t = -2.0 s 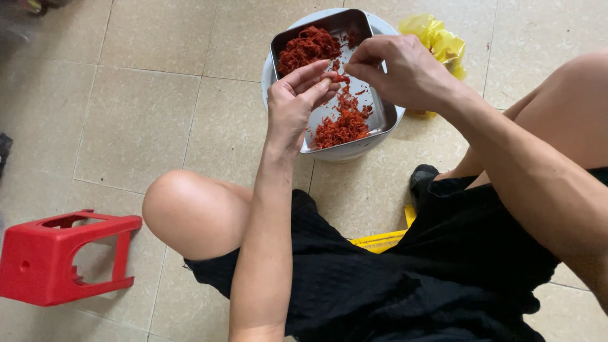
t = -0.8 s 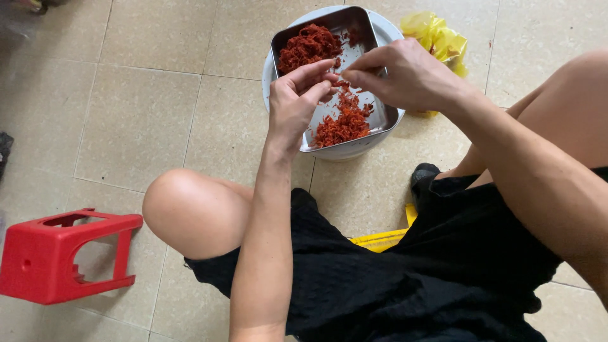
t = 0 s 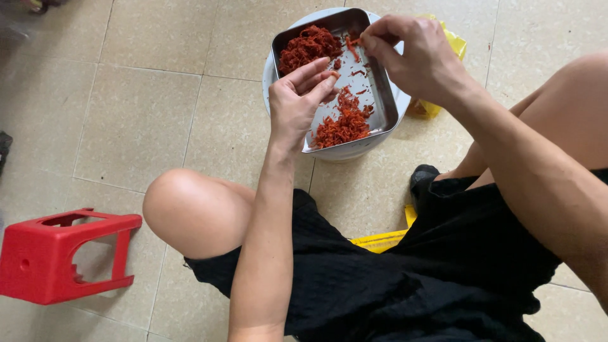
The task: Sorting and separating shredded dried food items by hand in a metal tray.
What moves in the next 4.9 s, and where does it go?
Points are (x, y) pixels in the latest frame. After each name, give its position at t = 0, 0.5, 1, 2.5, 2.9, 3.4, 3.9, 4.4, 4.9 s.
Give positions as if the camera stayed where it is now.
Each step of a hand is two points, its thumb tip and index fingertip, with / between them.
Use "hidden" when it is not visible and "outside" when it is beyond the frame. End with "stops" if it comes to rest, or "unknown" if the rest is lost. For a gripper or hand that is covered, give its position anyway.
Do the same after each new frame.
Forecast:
small pinch of red dried shreds: (334, 75) (335, 73) (334, 71) (331, 67) (336, 66) (330, 67) (338, 64) (332, 60) (338, 67)
left hand: (332, 82)/(326, 60) (342, 83)/(340, 76) (327, 72)/(333, 69) (326, 78)/(327, 70) (332, 79)/(332, 71) (328, 78)/(328, 71) (339, 76)/(338, 70) stops
right hand: (368, 44)/(364, 42) (358, 55)/(354, 50) (357, 75)/(357, 66) (350, 67)/(345, 65) (344, 70)/(340, 63) (362, 56)/(355, 51) (350, 66)/(345, 60) (352, 60)/(346, 54) (345, 67)/(345, 59)

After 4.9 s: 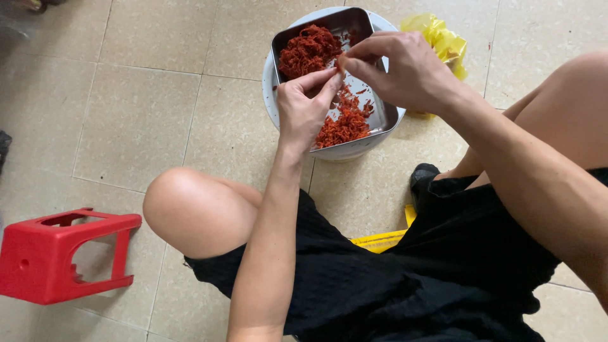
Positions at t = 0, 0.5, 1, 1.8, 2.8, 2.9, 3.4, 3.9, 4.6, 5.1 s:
left hand: (341, 79)/(336, 69) (339, 78)/(340, 71) (338, 81)/(340, 73) (340, 79)/(342, 71) (343, 82)/(345, 71) (343, 82)/(345, 72) (343, 82)/(342, 70) (342, 79)/(340, 71) (346, 85)/(351, 73) (338, 80)/(342, 72)
right hand: (347, 65)/(348, 57) (355, 61)/(356, 57) (369, 47)/(366, 44) (361, 62)/(357, 55) (357, 67)/(353, 63) (363, 57)/(360, 54) (358, 74)/(349, 67) (364, 51)/(363, 50) (352, 62)/(355, 60) (360, 74)/(351, 63)

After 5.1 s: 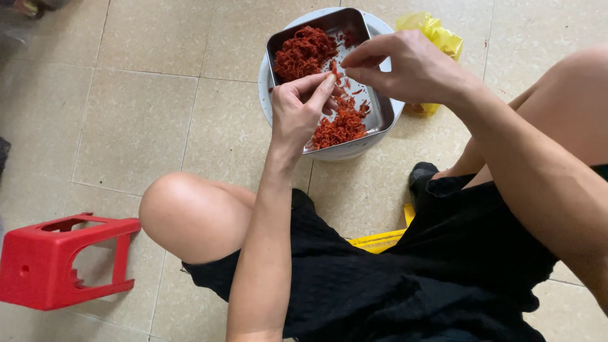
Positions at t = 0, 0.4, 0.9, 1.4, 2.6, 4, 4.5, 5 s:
small pinch of red dried shreds: (333, 69) (341, 78) (330, 71) (339, 99) hidden hidden hidden hidden
handful of red dried shreds: hidden hidden hidden hidden hidden (330, 73) (354, 71) (347, 51)
left hand: (333, 82)/(337, 75) (339, 82)/(343, 80) (327, 77)/(331, 72) (329, 103)/(324, 104) (320, 118)/(325, 103) (302, 75)/(299, 62) (306, 74)/(296, 61) (319, 63)/(328, 62)
right hand: (355, 75)/(346, 65) (350, 75)/(345, 73) (359, 59)/(355, 54) (354, 98)/(356, 95) (319, 83)/(322, 51) (329, 82)/(333, 72) (358, 83)/(340, 54) (361, 69)/(344, 29)

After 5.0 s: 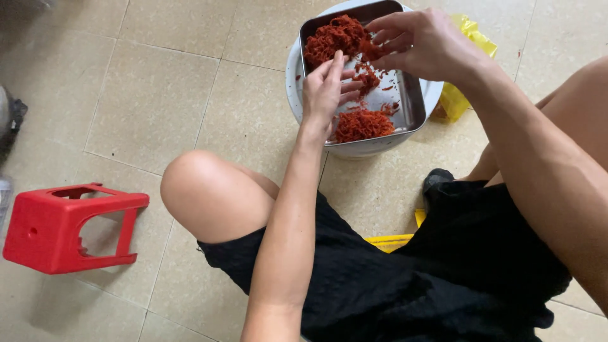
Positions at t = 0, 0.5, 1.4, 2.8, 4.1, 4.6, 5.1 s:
handful of red dried shreds: (369, 48) (349, 76) (362, 69) (353, 75) (350, 89) (350, 83) (343, 77)
left hand: (339, 56)/(349, 58) (337, 59)/(346, 52) (356, 63)/(360, 57) (357, 70)/(359, 58) (358, 71)/(362, 41) (368, 67)/(371, 65) (365, 70)/(368, 65)
right hand: (381, 67)/(368, 26) (376, 66)/(367, 48) (384, 53)/(379, 56) (377, 60)/(376, 60) (381, 52)/(383, 57) (380, 52)/(383, 58) (385, 48)/(389, 56)

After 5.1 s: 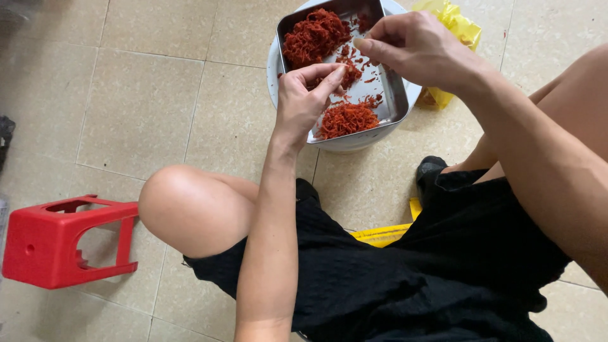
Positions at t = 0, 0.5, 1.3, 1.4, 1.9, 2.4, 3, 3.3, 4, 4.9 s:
handful of red dried shreds: (321, 84) (318, 89) (315, 96) (320, 90) (353, 65) (351, 76) (331, 72) (349, 79) (344, 79) (344, 74)
left hand: (343, 74)/(346, 68) (345, 85)/(350, 82) (300, 63)/(320, 52) (302, 55)/(321, 40) (341, 41)/(363, 44) (345, 57)/(359, 54) (323, 52)/(341, 45) (350, 64)/(354, 44) (335, 60)/(346, 45) (318, 51)/(365, 58)
right hand: (362, 49)/(368, 56) (368, 76)/(366, 73) (361, 92)/(358, 83) (346, 80)/(359, 89) (363, 51)/(366, 55) (367, 68)/(363, 65) (376, 31)/(383, 40) (355, 71)/(359, 74) (361, 69)/(361, 75) (362, 60)/(360, 63)

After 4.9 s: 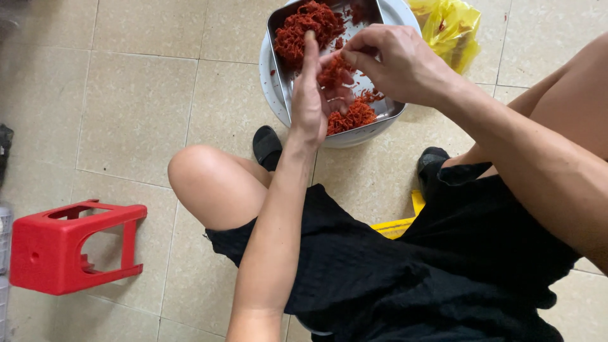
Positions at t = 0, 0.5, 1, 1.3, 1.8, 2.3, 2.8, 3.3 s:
handful of red dried shreds: (333, 71) (330, 78) (342, 66) (335, 71) (336, 71) (342, 64) (346, 65) (329, 67)
left hand: (305, 49)/(354, 54) (321, 53)/(341, 64) (343, 63)/(351, 58) (334, 62)/(342, 54) (333, 62)/(341, 58) (340, 65)/(348, 60) (344, 68)/(354, 64) (340, 61)/(342, 54)
right hand: (351, 57)/(349, 59) (365, 32)/(367, 33) (353, 46)/(354, 49) (361, 45)/(364, 40) (354, 57)/(352, 44) (356, 47)/(359, 43) (351, 49)/(352, 46) (356, 51)/(352, 45)

